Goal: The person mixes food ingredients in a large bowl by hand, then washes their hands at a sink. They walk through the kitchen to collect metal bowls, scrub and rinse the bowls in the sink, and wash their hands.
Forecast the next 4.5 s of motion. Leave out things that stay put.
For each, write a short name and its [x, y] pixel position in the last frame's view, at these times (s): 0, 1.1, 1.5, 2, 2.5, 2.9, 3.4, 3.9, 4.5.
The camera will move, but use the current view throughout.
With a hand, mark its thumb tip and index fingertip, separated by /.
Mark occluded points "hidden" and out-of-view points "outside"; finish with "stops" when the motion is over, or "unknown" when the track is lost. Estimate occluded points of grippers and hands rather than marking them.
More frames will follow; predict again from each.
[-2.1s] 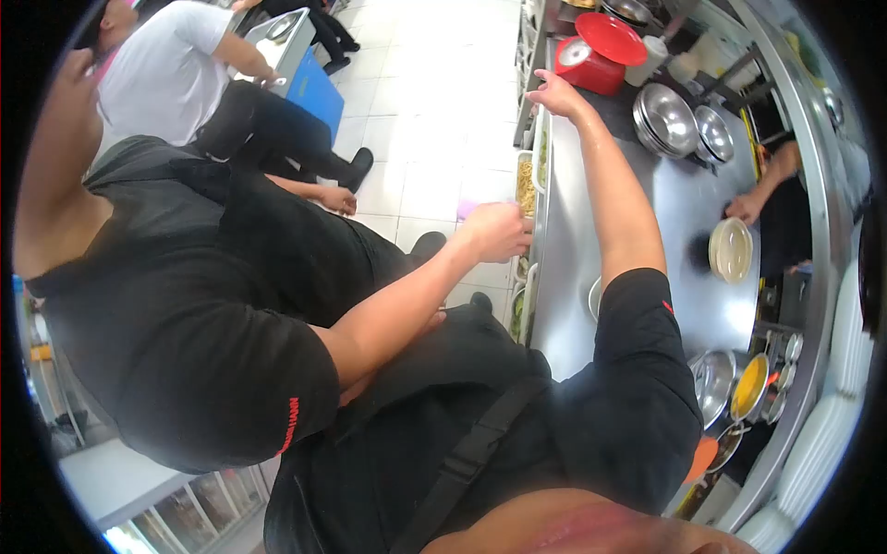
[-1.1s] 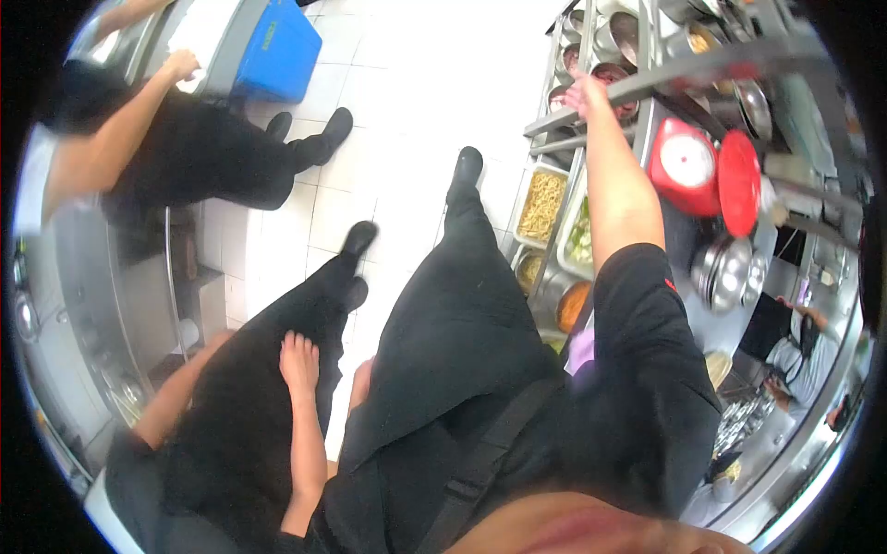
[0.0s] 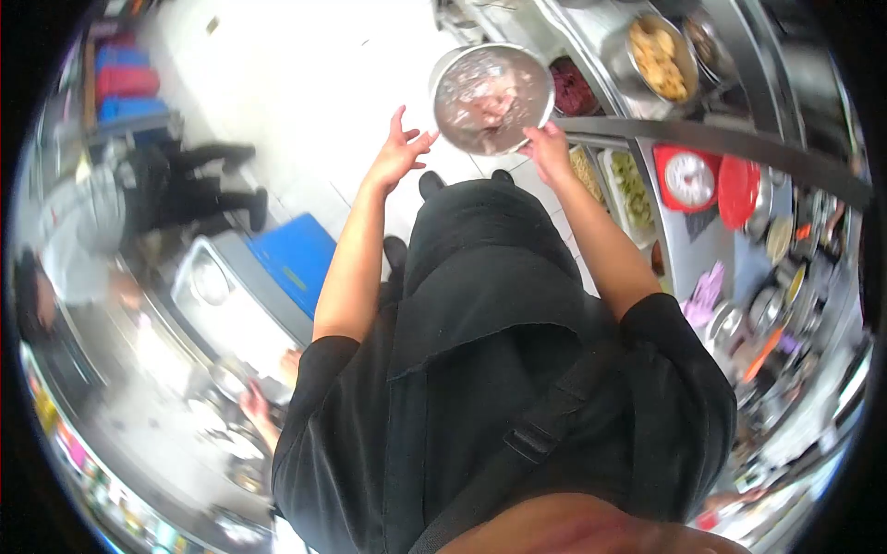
deep steel pot: [492, 98] [619, 226] [631, 228] [626, 232] [597, 240] [539, 204] [396, 139] [332, 108] [365, 255]
small shallow steel bowl: [777, 161] [777, 161] [777, 161] [772, 151] [769, 144] [805, 174] [658, 233] [553, 26] hidden
handful of raw meat pieces: [491, 102] [558, 203] [791, 230] [773, 159] [768, 151] [802, 181] [643, 242] [541, 25] hidden
left hand: [431, 137]/[405, 116] [573, 219]/[579, 183] [582, 241]/[577, 209] [578, 253]/[567, 228] [556, 264]/[532, 227] [502, 232]/[477, 200] [377, 172]/[366, 146] [331, 151]/[316, 137] [390, 257]/[379, 259]
right hand: [527, 127]/[525, 117] [577, 226]/[570, 218] [809, 243]/[808, 236] [794, 173]/[794, 171] [783, 162]/[784, 162] [815, 202]/[811, 205] [678, 241]/[671, 220] [547, 42]/[541, 42] [313, 108]/[320, 108]

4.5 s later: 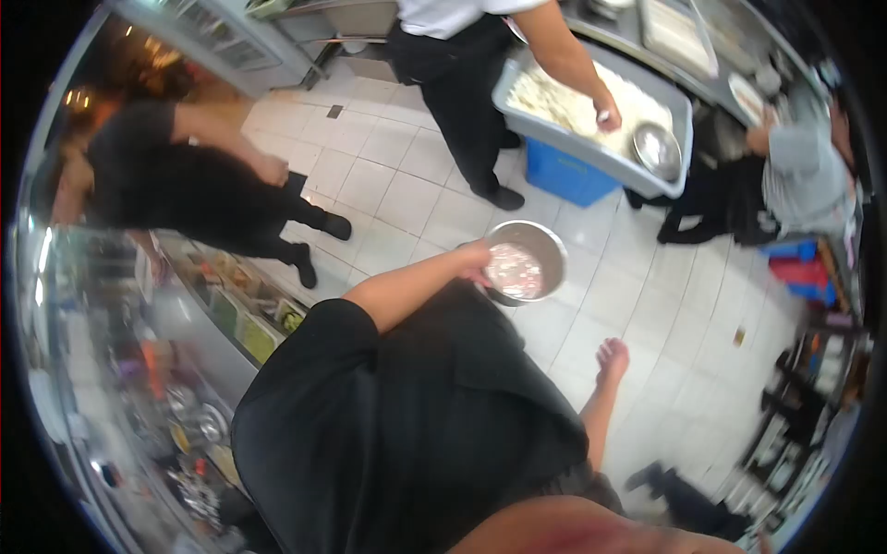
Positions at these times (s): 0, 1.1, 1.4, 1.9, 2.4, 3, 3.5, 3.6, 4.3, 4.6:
deep steel pot: [523, 262] [319, 13] outside outside outside outside outside outside outside outside
left hand: [499, 262]/[506, 247] [297, 23]/[299, 21] outside outside outside outside outside outside outside outside
right hand: [618, 340]/[613, 338] outside outside outside outside outside outside outside outside outside

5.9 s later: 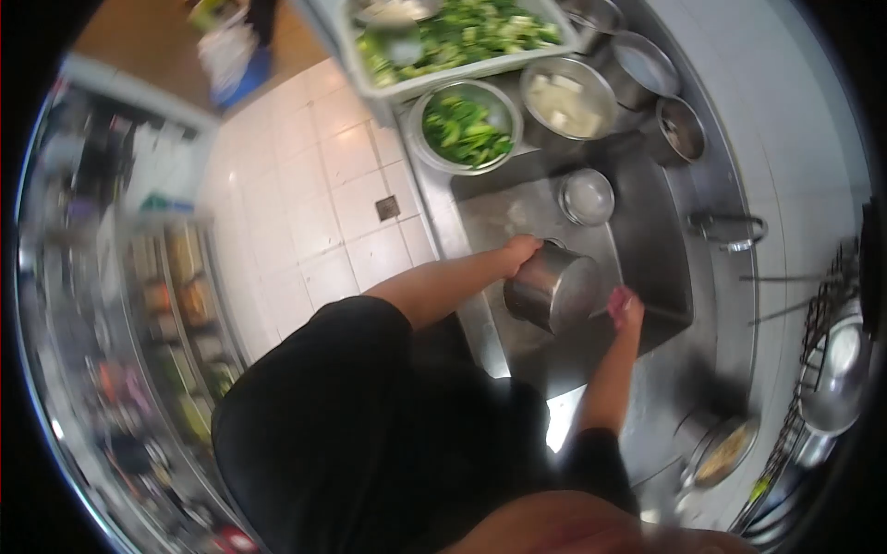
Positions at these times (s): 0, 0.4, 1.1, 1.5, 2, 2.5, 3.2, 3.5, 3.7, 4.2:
deep steel pot: [552, 287] [532, 296] [220, 286] [160, 197] [128, 201] [125, 149] [100, 178] [93, 169] [94, 158] [89, 154]
left hand: [540, 238]/[539, 247] [548, 331]/[545, 322] [220, 290]/[220, 283] [162, 214]/[163, 212] [129, 211]/[137, 212] [124, 164]/[129, 165] [105, 180]/[108, 183] [94, 173]/[96, 174] [93, 165]/[96, 166] [87, 158]/[90, 158]
right hand: [629, 286]/[623, 284] [600, 319]/[595, 315] [304, 234]/[328, 225] [210, 156]/[224, 148] [104, 187]/[108, 187] [113, 149]/[115, 149] [78, 170]/[79, 175] [79, 160]/[80, 162] [79, 151]/[80, 150] [74, 139]/[74, 139]

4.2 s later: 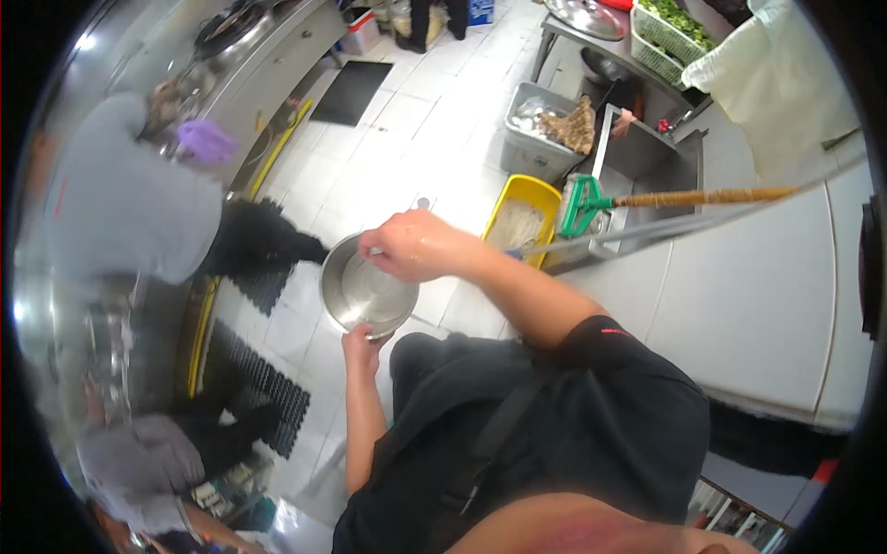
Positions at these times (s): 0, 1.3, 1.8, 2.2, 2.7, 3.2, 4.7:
deep steel pot: [369, 285] outside outside outside outside outside outside
left hand: [370, 325]/[371, 310] outside outside outside outside outside outside
right hand: [381, 257]/[377, 253] outside outside outside outside outside outside

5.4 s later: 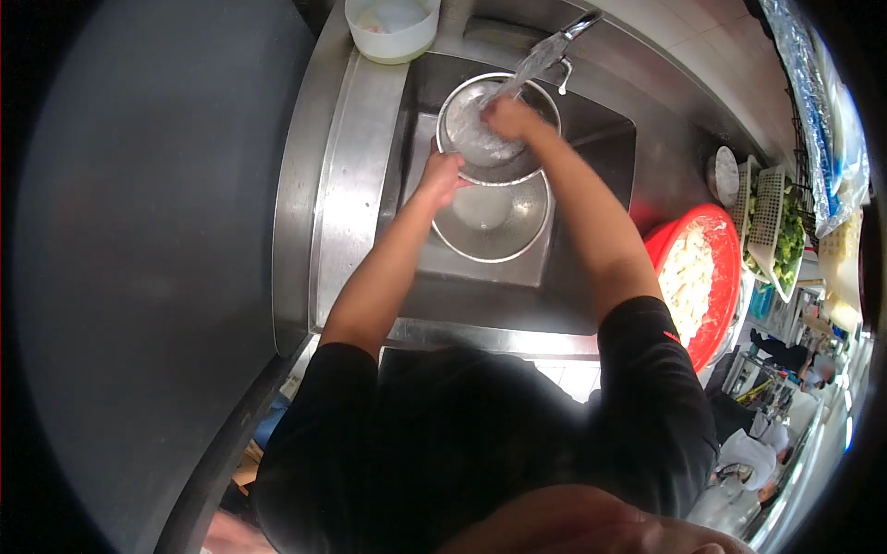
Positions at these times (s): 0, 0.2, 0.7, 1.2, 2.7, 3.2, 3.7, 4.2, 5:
deep steel pot: [498, 129] [490, 118] [449, 146] [469, 223] [490, 203] [497, 191] [520, 223] [520, 211] [534, 228]
soapy white-blue sponge: hidden hidden hidden hidden [490, 243] [543, 213] [563, 170] [563, 180] [555, 163]
left hand: [463, 159]/[455, 140] [455, 143]/[426, 114] [430, 182]/[406, 143] [432, 254]/[442, 222] [460, 251]/[426, 206] [469, 240]/[423, 204] [485, 250]/[448, 205] [479, 240]/[457, 183] [482, 244]/[484, 216]
right hand: [491, 109]/[490, 103] [466, 158]/[467, 151] [528, 115]/[517, 118] [559, 67]/[551, 72] [499, 252]/[493, 232] [533, 228]/[544, 204] [552, 183]/[572, 159] [545, 188]/[564, 164] [574, 179]/[566, 157]

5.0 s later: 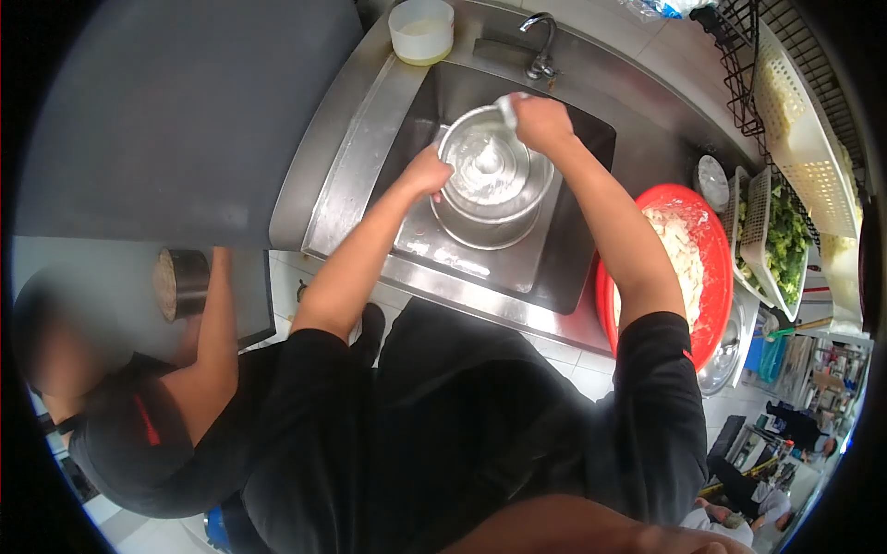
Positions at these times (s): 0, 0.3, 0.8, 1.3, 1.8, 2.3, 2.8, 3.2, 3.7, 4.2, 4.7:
deep steel pot: [495, 163] [494, 151] [505, 176] [489, 140] [493, 172] [474, 151] [500, 171] [495, 148] [484, 142] [498, 144] [481, 167]
soapy white-blue sponge: [509, 109] [522, 101] [493, 117] [532, 109] [489, 119] [524, 163] [497, 112] [465, 177] [471, 165] [453, 155] [478, 178]
left hand: [450, 167]/[456, 152] [450, 153]/[461, 145] [456, 151]/[472, 150] [454, 159]/[454, 141] [449, 161]/[457, 125] [435, 167]/[421, 130] [459, 161]/[467, 127] [449, 153]/[453, 149] [439, 145]/[455, 147] [449, 154]/[465, 156] [450, 169]/[441, 134]
right hand: [524, 121]/[519, 107] [529, 113]/[526, 97] [512, 119]/[506, 108] [535, 123]/[544, 107] [497, 127]/[487, 106] [524, 163]/[525, 145] [505, 121]/[500, 99] [476, 182]/[472, 161] [474, 185]/[466, 169] [457, 177]/[453, 161] [502, 207]/[493, 192]

